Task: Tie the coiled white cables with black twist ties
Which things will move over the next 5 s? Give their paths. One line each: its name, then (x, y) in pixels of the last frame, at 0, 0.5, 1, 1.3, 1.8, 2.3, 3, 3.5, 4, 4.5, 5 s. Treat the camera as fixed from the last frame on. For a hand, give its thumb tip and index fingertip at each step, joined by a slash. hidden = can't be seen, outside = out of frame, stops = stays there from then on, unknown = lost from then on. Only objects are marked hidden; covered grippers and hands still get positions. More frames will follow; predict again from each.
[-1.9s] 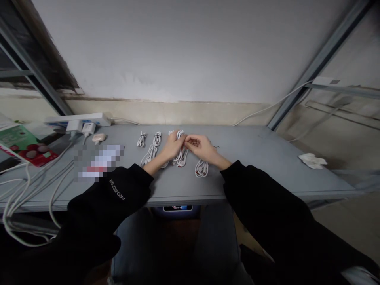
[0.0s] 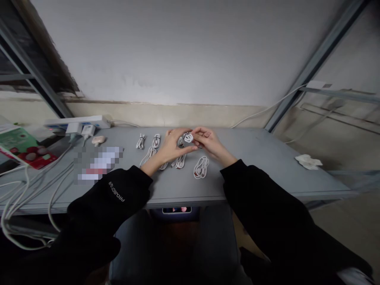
left hand: (196, 145)/(194, 133) (188, 135)/(186, 142) (189, 132)/(188, 142) (189, 131)/(187, 141) (189, 138)/(190, 140) (184, 135)/(185, 137) (186, 144)/(188, 147) (164, 132)/(164, 130) (140, 145)/(141, 142) (139, 147)/(137, 141) (154, 152)/(154, 152)
right hand: (190, 133)/(192, 136) (187, 134)/(192, 137) (186, 138)/(190, 141) (185, 138)/(188, 140) (185, 137)/(186, 133) (189, 136)/(191, 133) (190, 140)/(193, 138) (192, 141)/(192, 137) (195, 143)/(195, 138) (203, 142)/(202, 137) (203, 143)/(202, 138)

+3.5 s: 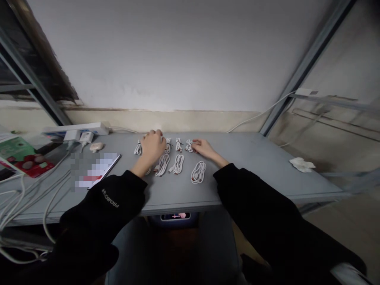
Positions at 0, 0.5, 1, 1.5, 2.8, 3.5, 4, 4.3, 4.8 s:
coiled white cable: (145, 164) (145, 164) (145, 164) (148, 167) (184, 146) (185, 151) (188, 152) (194, 146) (184, 143)
left hand: (162, 138)/(162, 137) (138, 151)/(139, 148) (137, 153)/(135, 147) (152, 158)/(153, 158) (190, 148)/(184, 130) (184, 155)/(185, 158) (185, 153)/(184, 152) (188, 151)/(186, 149) (184, 146)/(182, 150)
right hand: (190, 146)/(190, 142) (192, 148)/(193, 143) (200, 147)/(199, 143) (200, 148)/(199, 143) (182, 157)/(185, 159) (181, 157)/(186, 147) (183, 148)/(182, 149) (190, 139)/(191, 145) (215, 124)/(212, 138)

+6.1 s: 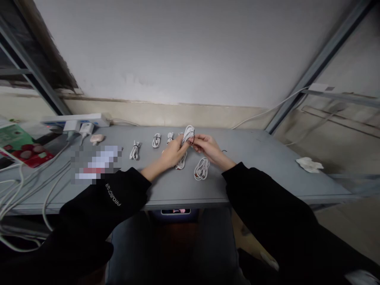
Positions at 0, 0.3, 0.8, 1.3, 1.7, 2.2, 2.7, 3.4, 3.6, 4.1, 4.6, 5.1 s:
coiled white cable: (188, 135) (189, 137) (190, 139) (184, 135) (187, 139) (189, 145) (192, 148) (194, 154) (193, 153) (190, 151) (189, 147) (190, 139)
black twist tie: (192, 139) (193, 140) (195, 142) hidden hidden hidden hidden (198, 152) (198, 151) (192, 136) hidden hidden
left hand: (189, 140)/(188, 144) (193, 143)/(189, 146) (192, 143)/(189, 148) (183, 134)/(182, 145) (187, 136)/(182, 150) (190, 139)/(182, 154) (191, 141)/(181, 156) (197, 146)/(182, 158) (195, 143)/(183, 159) (186, 131)/(183, 158) (190, 132)/(187, 154) (194, 133)/(184, 148)
right hand: (188, 138)/(190, 142) (189, 139)/(193, 144) (188, 140)/(192, 145) (188, 139)/(187, 139) (189, 134)/(194, 139) (189, 136)/(192, 138) (189, 141)/(189, 144) (194, 148)/(194, 148) (192, 147)/(192, 147) (191, 138)/(192, 140) (188, 142)/(190, 142) (183, 148)/(184, 139)

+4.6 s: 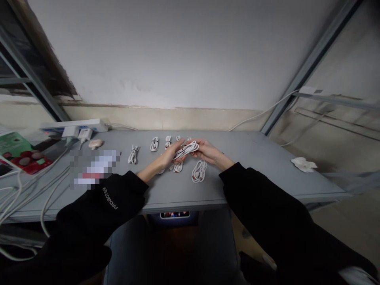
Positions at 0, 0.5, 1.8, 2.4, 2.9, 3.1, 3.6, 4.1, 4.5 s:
coiled white cable: (186, 150) (187, 142) (187, 141) (187, 141) (185, 141) (185, 141) (183, 144) (186, 141) (186, 139)
left hand: (187, 135)/(185, 157) (191, 136)/(181, 151) (188, 134)/(185, 146) (192, 143)/(192, 141) (189, 142)/(188, 142) (189, 142)/(187, 137) (189, 137)/(185, 143) (190, 142)/(188, 139) (187, 144)/(190, 138)
right hand: (185, 145)/(187, 146) (180, 152)/(181, 142) (188, 143)/(186, 146) (191, 142)/(187, 145) (189, 141)/(191, 147) (188, 139)/(190, 146) (188, 144)/(187, 149) (187, 137)/(192, 146) (187, 140)/(193, 145)

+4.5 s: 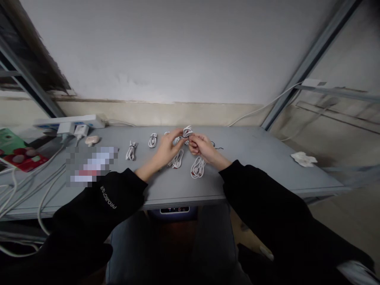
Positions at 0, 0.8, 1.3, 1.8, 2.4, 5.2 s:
coiled white cable: (185, 135) (185, 141) (183, 134) (148, 140) (147, 159) (146, 156)
coiled white cable: hidden hidden hidden (161, 160) (161, 160) (179, 142)
left hand: (186, 139)/(189, 133) (186, 145)/(192, 147) (186, 141)/(185, 130) (153, 135)/(149, 129) (154, 155)/(151, 150) (185, 128)/(183, 148)
right hand: (185, 135)/(192, 141) (187, 142)/(198, 141) (188, 135)/(192, 143) (189, 140)/(194, 146) (190, 140)/(194, 146) (177, 134)/(179, 137)

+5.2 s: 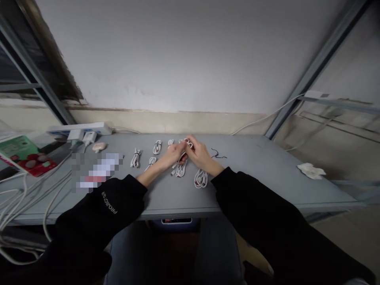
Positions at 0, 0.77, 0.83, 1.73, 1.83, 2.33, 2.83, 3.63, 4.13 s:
coiled white cable: (183, 151) (185, 156) (185, 157) (183, 144) (182, 142) (181, 141) (182, 140) (192, 149) (187, 152)
black twist tie: (215, 151) (215, 151) (215, 151) (215, 151) (216, 153) (210, 158) (204, 147) hidden hidden
right hand: (182, 143)/(183, 146) (183, 151)/(188, 157) (184, 148)/(189, 157) (207, 146)/(208, 148) (213, 151)/(212, 151) (213, 159)/(213, 158) (205, 151)/(207, 151) (188, 148)/(188, 147) (189, 148)/(187, 148)

